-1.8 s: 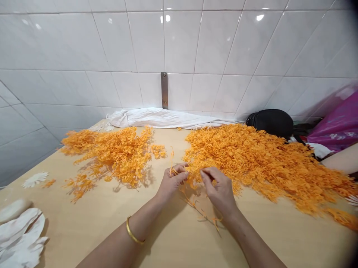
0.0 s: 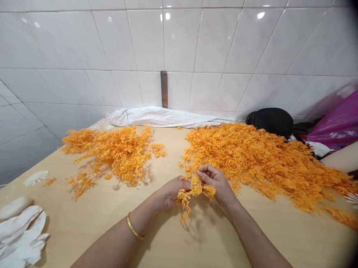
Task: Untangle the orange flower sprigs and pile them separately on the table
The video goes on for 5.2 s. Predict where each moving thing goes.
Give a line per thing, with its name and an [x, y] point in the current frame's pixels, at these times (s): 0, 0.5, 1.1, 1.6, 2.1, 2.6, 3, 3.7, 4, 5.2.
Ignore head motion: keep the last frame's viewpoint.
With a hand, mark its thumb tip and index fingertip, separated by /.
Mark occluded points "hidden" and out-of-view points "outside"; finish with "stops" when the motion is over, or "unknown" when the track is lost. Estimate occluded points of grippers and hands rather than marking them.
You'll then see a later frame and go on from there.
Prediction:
orange flower sprig with thin stem: [191, 194] [190, 185] [190, 185] [191, 181] [195, 181] [202, 185] [201, 190] [202, 188] [200, 193] [197, 189]
left hand: [197, 189]/[193, 189] [193, 181]/[188, 180] [188, 168]/[183, 176] [186, 168]/[182, 171] [185, 165]/[186, 174] [205, 177]/[203, 182] [206, 182]/[201, 187] [196, 178]/[199, 181] [198, 177]/[198, 180] [190, 170]/[188, 171]
right hand: [198, 172]/[199, 175] [223, 158]/[222, 162] [200, 170]/[201, 171] [201, 174]/[199, 172] [202, 168]/[205, 174] [210, 164]/[212, 168] [239, 157]/[243, 163] [205, 169]/[203, 176] [200, 173]/[206, 176] [215, 162]/[221, 174]

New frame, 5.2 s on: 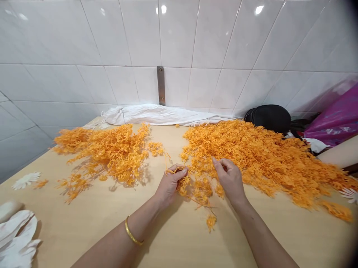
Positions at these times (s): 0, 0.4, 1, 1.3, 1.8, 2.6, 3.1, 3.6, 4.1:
orange flower sprig with thin stem: [196, 189] [197, 191] [197, 194] [194, 197] [193, 202] [190, 223] [195, 222] [197, 220] [188, 223]
left hand: [188, 170]/[187, 170] [187, 169]/[186, 168] [185, 168]/[183, 168] [186, 169]/[183, 169] [186, 168]/[183, 172] [177, 171]/[176, 174] [179, 180]/[176, 184] [162, 194]/[157, 202] [191, 199]/[192, 204]
right hand: [214, 161]/[220, 172] [196, 175]/[195, 175] [208, 163]/[206, 162] [186, 181]/[189, 185] [188, 177]/[191, 185] [193, 198]/[187, 189] [200, 194]/[203, 193] [199, 192]/[201, 190] [197, 194]/[196, 196]

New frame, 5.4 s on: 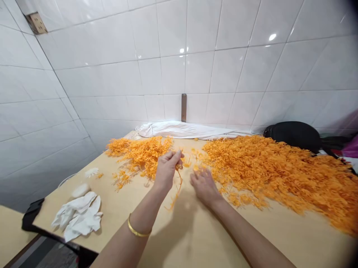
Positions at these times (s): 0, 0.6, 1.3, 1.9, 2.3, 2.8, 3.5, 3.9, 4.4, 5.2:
orange flower sprig with thin stem: [180, 170] [206, 182] [205, 183] [207, 184] [203, 184] [205, 185] [208, 188] [203, 184] [201, 176] [201, 177]
left hand: [181, 150]/[184, 158] [204, 168]/[206, 177] [204, 171]/[203, 174] [207, 174]/[203, 175] [200, 173]/[198, 174] [204, 173]/[202, 177] [204, 178]/[207, 172] [202, 175]/[202, 182] [196, 172]/[199, 174] [203, 176]/[204, 181]
right hand: [194, 183]/[190, 179] [208, 173]/[205, 172] [208, 177]/[210, 179] [207, 182]/[203, 182] [204, 185]/[208, 192] [211, 175]/[212, 175] [207, 182]/[209, 187] [205, 184]/[210, 191] [215, 175]/[216, 179] [237, 166]/[239, 175]

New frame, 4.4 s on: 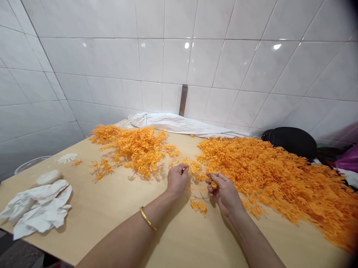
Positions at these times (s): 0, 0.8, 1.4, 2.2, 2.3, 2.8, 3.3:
orange flower sprig with thin stem: [194, 173] [193, 174] [199, 186] [191, 192] [189, 189] [187, 193] [170, 185]
left hand: [188, 169]/[191, 171] [195, 173]/[196, 179] [204, 185]/[204, 186] [205, 184]/[203, 184] [202, 179]/[199, 180] [207, 179]/[201, 180] [183, 156]/[180, 160]
right hand: [209, 173]/[210, 178] [235, 166]/[235, 175] [207, 173]/[204, 175] [233, 168]/[236, 166] [224, 166]/[222, 167] [208, 167]/[210, 175] [202, 178]/[203, 177]

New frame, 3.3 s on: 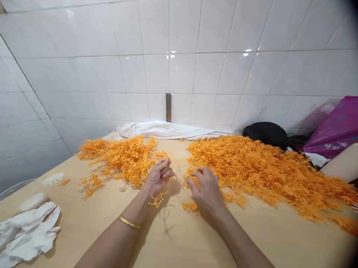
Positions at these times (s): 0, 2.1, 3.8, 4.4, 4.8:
right hand: [189, 178]/[191, 177] [185, 180]/[188, 174] [188, 179]/[188, 173] [191, 175]/[192, 171] [184, 182]/[181, 178]

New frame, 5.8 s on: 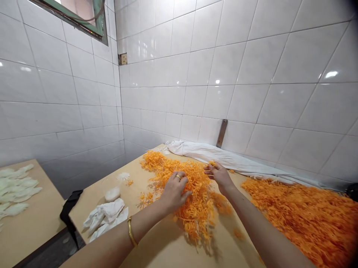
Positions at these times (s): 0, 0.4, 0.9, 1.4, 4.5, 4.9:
tangled bunch of orange sprigs: [187, 190] [191, 191] [190, 188] [190, 187] [186, 174] [186, 174]
bushy orange flower sprig: [211, 167] [214, 155] [239, 159] [243, 164] [265, 194] outside
left hand: [191, 189]/[189, 185] [182, 177]/[180, 175] [171, 169]/[171, 170] [173, 170]/[170, 170] unknown
right hand: [208, 166]/[208, 168] [216, 155]/[215, 155] [249, 155]/[251, 154] [268, 149]/[274, 153] [302, 159]/[309, 172] [255, 239]/[238, 219]

